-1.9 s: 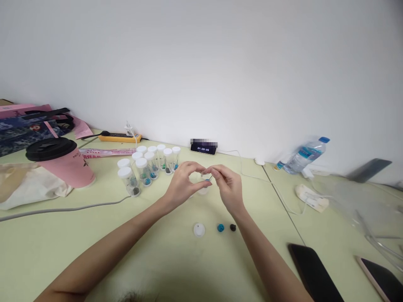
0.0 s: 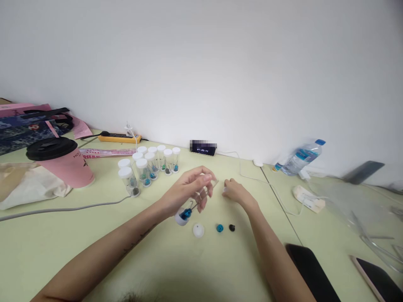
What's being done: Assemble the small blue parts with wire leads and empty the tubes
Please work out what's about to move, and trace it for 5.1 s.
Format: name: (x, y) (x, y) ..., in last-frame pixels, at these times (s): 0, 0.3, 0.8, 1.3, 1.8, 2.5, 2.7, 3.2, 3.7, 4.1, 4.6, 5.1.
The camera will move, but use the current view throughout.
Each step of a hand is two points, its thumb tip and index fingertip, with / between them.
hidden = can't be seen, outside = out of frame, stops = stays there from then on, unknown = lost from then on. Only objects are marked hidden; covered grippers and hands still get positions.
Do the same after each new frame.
blue metal part with fitted wire lead: (186, 215) (187, 215) (188, 219) (186, 219) (184, 220) (160, 174) (162, 176) (163, 179) stops
clear plastic tube: (194, 205) (195, 208) (198, 210) (198, 210) (198, 209) (163, 167) (162, 169) (163, 173) stops
white tube cap: (225, 190) (220, 185) (223, 195) (222, 197) (220, 196) (167, 154) (163, 156) (164, 162) stops
round blue metal part: (220, 228) (220, 228) (220, 228) (220, 228) (220, 228) (220, 228) (220, 228) (220, 228) (220, 228) (220, 228) (217, 229) (211, 219)
small round black part: (232, 227) (232, 227) (232, 227) (232, 227) (232, 227) (232, 227) (232, 227) (232, 227) (232, 227) (232, 227) (222, 229) (216, 219)
left hand: (212, 175)/(216, 182) (217, 185)/(221, 199) (219, 197)/(212, 208) (219, 200)/(209, 210) (219, 198)/(212, 208) (170, 162)/(166, 157) (167, 163)/(161, 158) (169, 165)/(163, 154) (209, 221)/(216, 212) (203, 250)/(209, 225) (200, 237)/(199, 227) (199, 240)/(206, 227)
right hand: (225, 193)/(223, 190) (223, 189)/(218, 183) (225, 200)/(219, 193) (223, 203)/(216, 195) (222, 199)/(212, 193) (243, 189)/(234, 175) (249, 193)/(240, 179) (269, 188)/(260, 172) (245, 194)/(238, 181) (240, 231)/(238, 221) (217, 231)/(215, 229) (211, 221)/(206, 216)

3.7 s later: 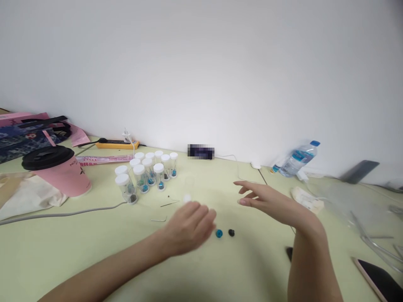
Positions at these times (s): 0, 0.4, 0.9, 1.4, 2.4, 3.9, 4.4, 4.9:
round blue metal part: (219, 233) (219, 233) (216, 236) (209, 225) (207, 222) (209, 219) (203, 214) (198, 211)
small round black part: (231, 232) (231, 232) (221, 235) (215, 224) stops
thin bent wire lead with red tip: (169, 204) (169, 204) (169, 204) (169, 204) hidden (211, 213) (202, 208) (202, 207)
small silver hex key: (159, 221) (159, 221) (159, 221) (159, 221) (159, 221) (159, 221) (159, 221) (167, 218)
left hand: (207, 226)/(214, 217) (202, 257)/(207, 231) (199, 244)/(198, 233) (198, 247)/(204, 233) (156, 207)/(165, 206) (210, 223)/(210, 214) (204, 217)/(204, 211) (166, 222)/(172, 218)
right hand: (242, 198)/(235, 184) (238, 236)/(237, 225) (216, 237)/(214, 235) (210, 226)/(205, 222) (229, 211)/(220, 210) (218, 210)/(214, 218) (206, 209)/(201, 217) (202, 204)/(195, 210)

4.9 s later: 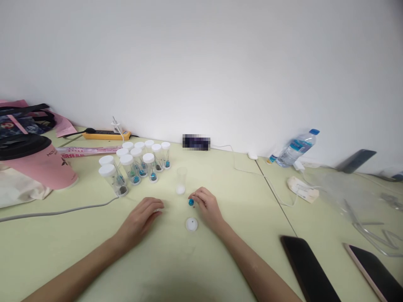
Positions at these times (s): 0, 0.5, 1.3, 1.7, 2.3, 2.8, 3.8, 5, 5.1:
small silver hex key: (159, 210) (163, 212) (213, 211) (198, 222) (193, 225) (193, 226) (192, 224) (192, 221) (193, 215)
left hand: (157, 213)/(164, 210) (155, 214)/(158, 219) (194, 242)/(190, 214) (191, 227)/(191, 222) (189, 228)/(190, 224) (190, 227)/(189, 223) (189, 227)/(190, 223) (192, 226)/(188, 218) (193, 228)/(190, 218)
right hand: (196, 195)/(188, 201) (218, 191)/(209, 189) (229, 209)/(225, 218) (211, 217)/(207, 224) (205, 220)/(204, 229) (205, 223)/(204, 230) (205, 223)/(202, 229) (205, 223)/(202, 228) (202, 219)/(202, 226)

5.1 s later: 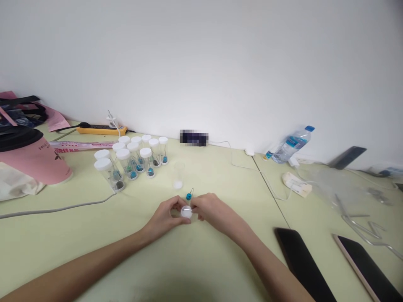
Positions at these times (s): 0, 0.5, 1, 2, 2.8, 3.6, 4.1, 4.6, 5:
white tube cap: (186, 212) (192, 225) stops
round blue metal part: (188, 196) (188, 196) (190, 197) (196, 192) (196, 195) (192, 193) (186, 186) stops
thin bent wire lead with red tip: (192, 190) (192, 190) (192, 192) (196, 170) (194, 171) (193, 180) (188, 169) (188, 170) (188, 165)
small silver hex key: (190, 210) (198, 200) (205, 197) (207, 190) (205, 193) (201, 197) (202, 188) (199, 187) (199, 189)
left hand: (190, 221)/(187, 212) (187, 211)/(183, 207) (192, 199)/(192, 199) (199, 190)/(203, 188) (198, 188)/(201, 194) (199, 193)/(201, 200) (193, 181)/(193, 191) (193, 182)/(192, 192) (193, 186)/(194, 192)
right hand: (200, 213)/(199, 219) (208, 198)/(206, 208) (217, 194)/(213, 205) (217, 194)/(211, 201) (215, 197)/(209, 205) (211, 200)/(208, 210) (201, 199)/(198, 186) (208, 197)/(204, 195) (211, 212)/(196, 205)

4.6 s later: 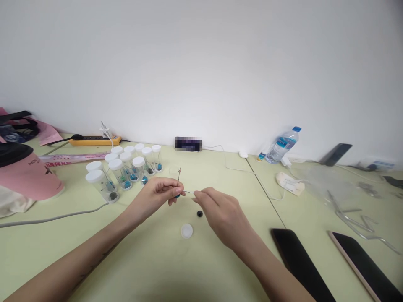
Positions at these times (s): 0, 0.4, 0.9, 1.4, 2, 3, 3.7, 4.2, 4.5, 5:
right hand: (199, 201)/(196, 200) (202, 215)/(186, 210) (205, 210)/(192, 201) (202, 192)/(197, 191) (198, 197)/(190, 200) (199, 199)/(194, 196) (193, 203)/(189, 195) (198, 201)/(192, 195) (199, 200)/(193, 197) (196, 202)/(189, 193)

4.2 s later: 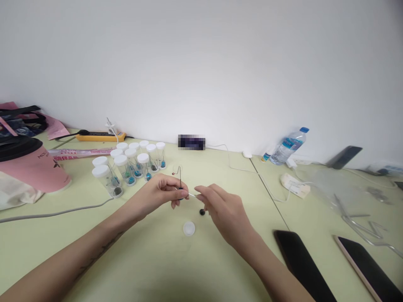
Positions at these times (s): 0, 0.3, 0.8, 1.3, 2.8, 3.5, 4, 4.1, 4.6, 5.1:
thin bent wire lead with red tip: (180, 174) (179, 172) (179, 172) (177, 170) (180, 173) (181, 173) (184, 176) (184, 175) (185, 174) (188, 171)
small silver hex key: (193, 195) (192, 193) (193, 193) (191, 196) (193, 197) (193, 195) (192, 199) (194, 199) (195, 195) (200, 190)
left hand: (190, 192)/(189, 200) (188, 191)/(188, 198) (188, 191)/(187, 198) (188, 189)/(187, 197) (189, 192)/(187, 200) (190, 192)/(188, 200) (192, 196)/(191, 204) (193, 196)/(191, 205) (193, 198)/(196, 198) (193, 200)/(192, 193)

